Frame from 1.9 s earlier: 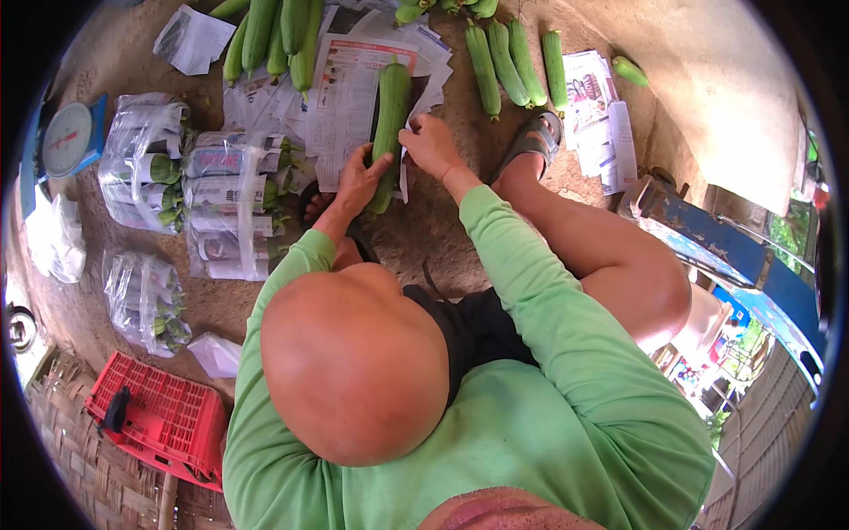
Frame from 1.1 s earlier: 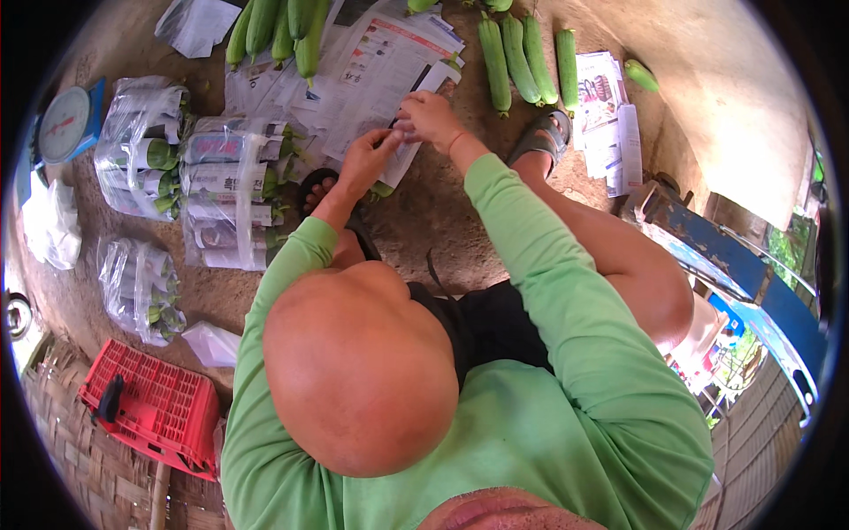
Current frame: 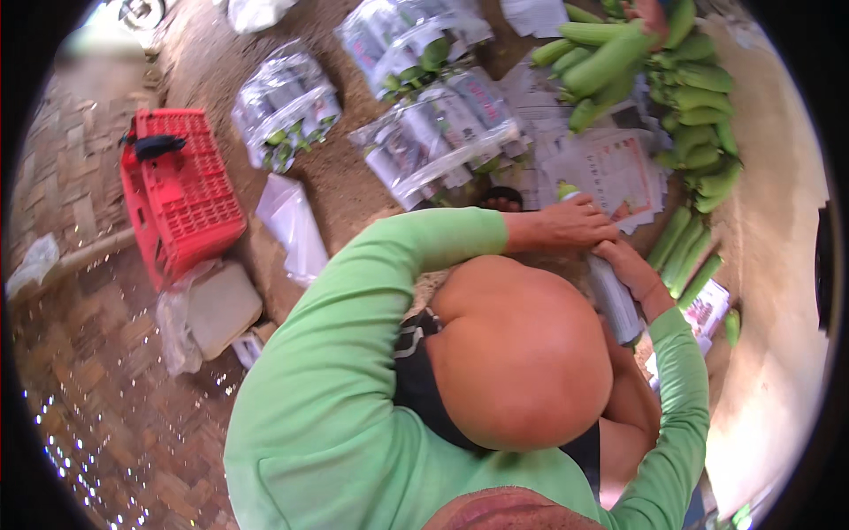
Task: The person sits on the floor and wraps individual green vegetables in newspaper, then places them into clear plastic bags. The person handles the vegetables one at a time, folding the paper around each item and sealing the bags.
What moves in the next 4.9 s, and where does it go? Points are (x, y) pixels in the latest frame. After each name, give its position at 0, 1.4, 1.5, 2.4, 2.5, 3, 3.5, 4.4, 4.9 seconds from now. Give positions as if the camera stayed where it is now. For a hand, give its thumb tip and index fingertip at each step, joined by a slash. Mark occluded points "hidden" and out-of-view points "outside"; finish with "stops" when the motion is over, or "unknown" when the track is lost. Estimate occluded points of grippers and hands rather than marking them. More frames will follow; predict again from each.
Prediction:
green sponge gourd: (600, 265) (443, 203) (430, 203) (351, 136) (342, 132) (333, 88) (344, 93) stops
newspaper sheet: (606, 278) (436, 202) (423, 201) (350, 134) (341, 130) (331, 87) (345, 94) stops
clear plastic bag of wrapped gourds: (285, 106) (285, 106) (285, 106) (278, 92) (279, 90) (301, 97) (304, 107) (311, 111) (311, 111)
left hand: (589, 253)/(610, 237) (397, 219)/(419, 186) (386, 221)/(405, 187) (292, 94)/(290, 97) (296, 94)/(296, 95) (352, 91)/(352, 89) (342, 117)/(331, 112) (422, 63)/(417, 26) (606, 298)/(631, 269)
right hand: (594, 248)/(585, 237) (471, 226)/(465, 193) (468, 224)/(458, 183) (379, 183)/(384, 171) (368, 176)/(370, 162) (349, 108)/(359, 94) (393, 150)/(393, 128) (725, 304)/(734, 284) (723, 316)/(729, 305)

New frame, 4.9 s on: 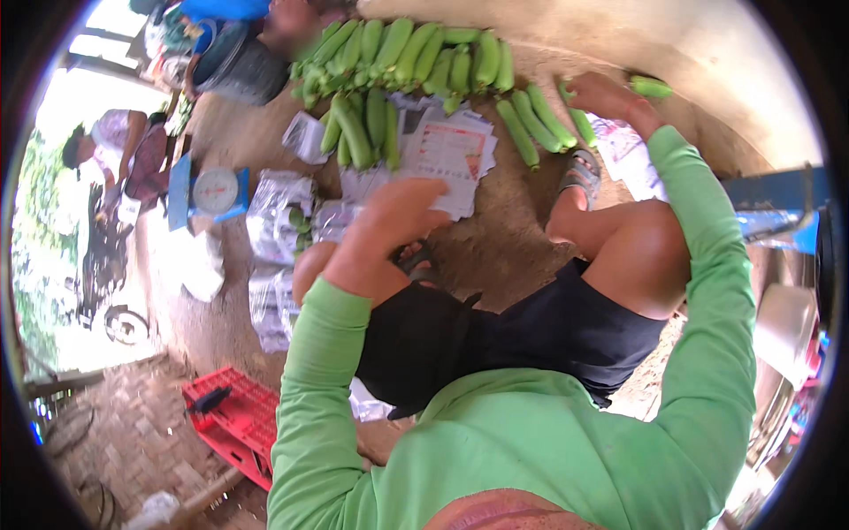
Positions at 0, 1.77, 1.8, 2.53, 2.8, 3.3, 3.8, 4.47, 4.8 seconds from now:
green sponge gourd: (352, 130) (352, 130) (352, 130) (352, 130) (352, 130) (351, 139) (391, 159) (417, 171) (418, 195)
left hand: (443, 218)/(441, 188) (505, 262)/(505, 244) (511, 256)/(512, 238) (506, 195)/(507, 196) (458, 213)/(456, 206) (371, 201)/(370, 161) (348, 191)/(338, 168) (418, 195)/(409, 181) (441, 206)/(436, 207)
right hand: (571, 101)/(569, 90) (584, 108)/(584, 101) (586, 109)/(587, 103) (510, 114)/(511, 104) (432, 137)/(439, 137) (343, 146)/(369, 136) (396, 174)/(410, 177) (421, 176)/(423, 180) (460, 159)/(465, 146)

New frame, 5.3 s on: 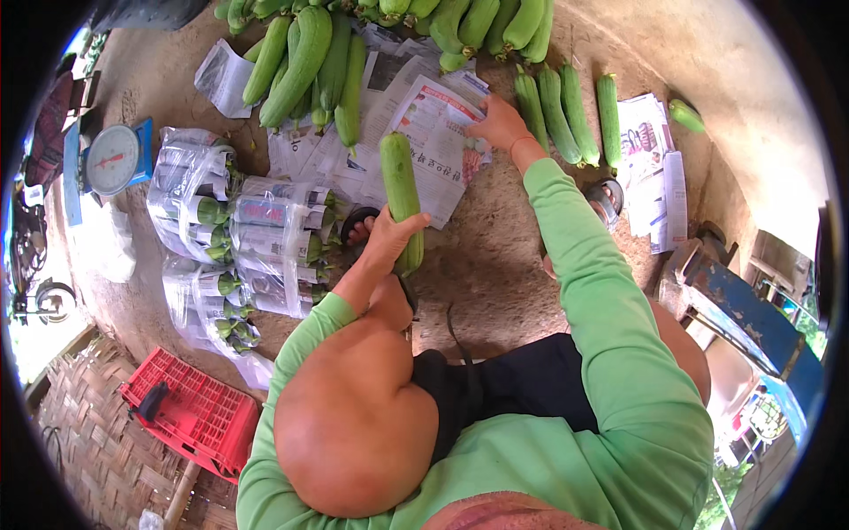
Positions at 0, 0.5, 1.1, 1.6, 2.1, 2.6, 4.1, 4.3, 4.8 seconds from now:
green sponge gourd: (402, 199) (401, 189) (424, 164) (431, 142) (445, 150) stops
newspaper sheet: (424, 143) (444, 134) (420, 146) (420, 143) stops
left hand: (427, 215)/(414, 208) (426, 203)/(414, 196) (434, 191)/(413, 172) (441, 175)/(425, 145) (451, 200)/(443, 184) (449, 200)/(444, 186) (446, 199)/(442, 182) (446, 202)/(441, 182) (443, 199)/(438, 188)
right hand: (466, 128)/(481, 110) (484, 170)/(479, 175) (474, 167)/(473, 174) (465, 174)/(470, 181) (462, 167)/(464, 175) (462, 168)/(465, 176) (455, 181)/(455, 186) (459, 174)/(454, 184) (456, 182)/(451, 181)

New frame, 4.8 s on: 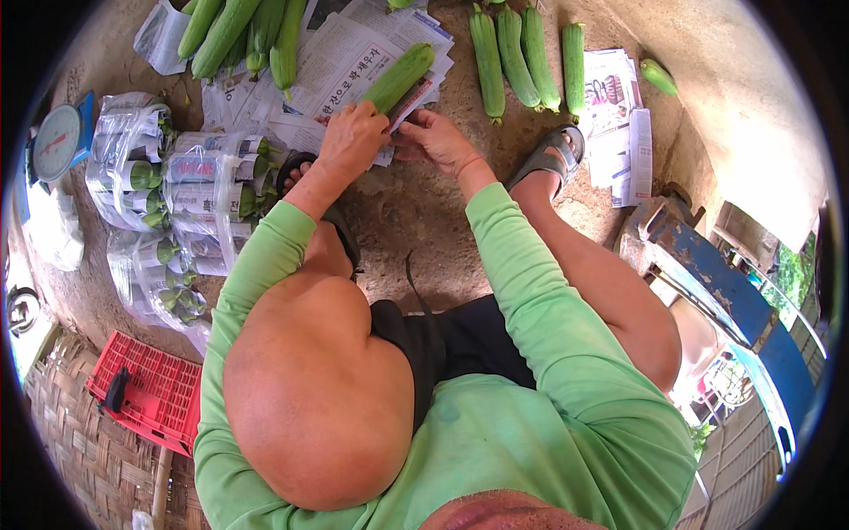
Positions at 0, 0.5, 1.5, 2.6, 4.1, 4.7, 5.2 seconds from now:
green sponge gourd: (389, 87) (390, 86) (390, 88) (394, 122) (382, 111) (382, 111) (382, 94)
newspaper sheet: (358, 77) (358, 77) (358, 70) (380, 88) (376, 89) (377, 88) (377, 82)
left hand: (385, 140)/(380, 129) (382, 137)/(380, 126) (379, 136)/(380, 134) (354, 149)/(359, 121) (356, 160)/(338, 122) (347, 144)/(342, 130) (380, 131)/(384, 105)
right hand: (401, 123)/(395, 122) (399, 125)/(395, 123) (423, 96)/(421, 88) (413, 154)/(413, 149) (396, 138)/(393, 132) (386, 137)/(388, 135) (389, 78)/(393, 74)

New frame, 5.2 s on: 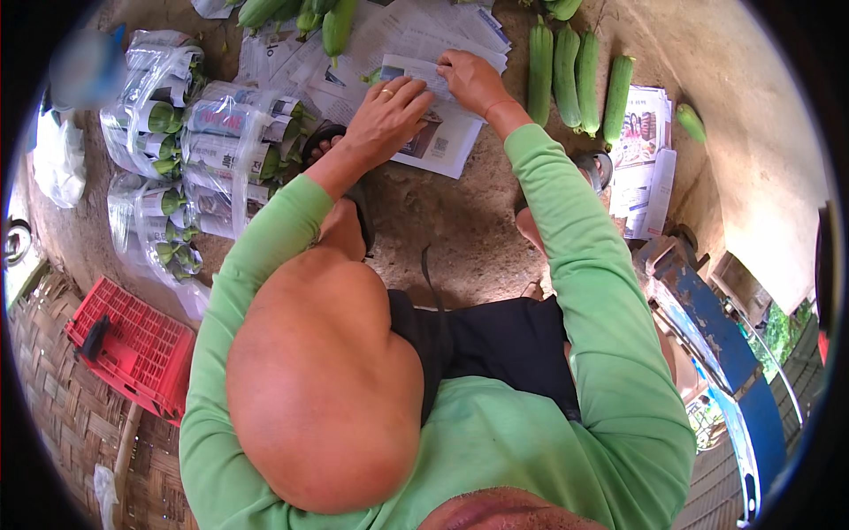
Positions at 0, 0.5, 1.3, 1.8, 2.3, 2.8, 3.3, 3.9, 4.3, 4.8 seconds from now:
green sponge gourd: (427, 82) (431, 92) (444, 142) (267, 93) (253, 118) (207, 129) (153, 153) (128, 152) (126, 144) hidden
newspaper sheet: (424, 69) (434, 74) (445, 142) (271, 92) (257, 117) (210, 128) (156, 152) (130, 151) (127, 143) hidden
clear plastic bag of wrapped gourds: (149, 103) (149, 103) (149, 103) (149, 103) (149, 103) (139, 96) (132, 106) (132, 108) (138, 101) (125, 111)
left hand: (418, 119)/(429, 94) (407, 96)/(425, 73) (440, 168)/(433, 114) (280, 110)/(299, 49) (228, 102)/(270, 81) (149, 144)/(134, 149) (131, 153)/(123, 151) (129, 156)/(127, 154) (141, 149)/(140, 148) (133, 160)/(118, 157)
right hand: (436, 68)/(440, 65) (439, 102)/(443, 80) (462, 168)/(450, 142) (344, 78)/(310, 103) (313, 147)/(314, 109) (251, 155)/(264, 121) (169, 169)/(182, 139) (151, 163)/(138, 151) (156, 157)/(148, 150) (512, 123)/(497, 110)

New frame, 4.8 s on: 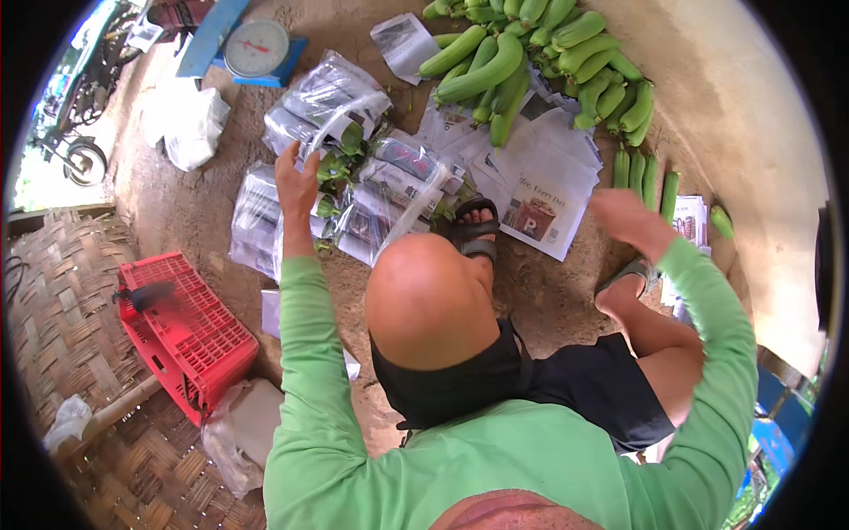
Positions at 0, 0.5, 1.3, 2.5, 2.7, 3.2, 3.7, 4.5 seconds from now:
green sponge gourd: (586, 52) (586, 52) (586, 52) (586, 52) (586, 52) (586, 52) (585, 55) (718, 126)
left hand: (316, 152)/(297, 142) (573, 174)/(577, 105) (614, 337)/(631, 319) (654, 266)/(655, 259) (648, 258)/(651, 253) (638, 220)/(647, 203) (639, 219)/(649, 196) (683, 158)/(691, 90)
right hand: (605, 218)/(596, 208) (659, 252)/(661, 237) (640, 247)/(642, 237) (647, 229)/(647, 219) (628, 174)/(626, 158) (548, 63)/(592, 59) (567, 64)/(580, 69) (764, 143)/(744, 137)

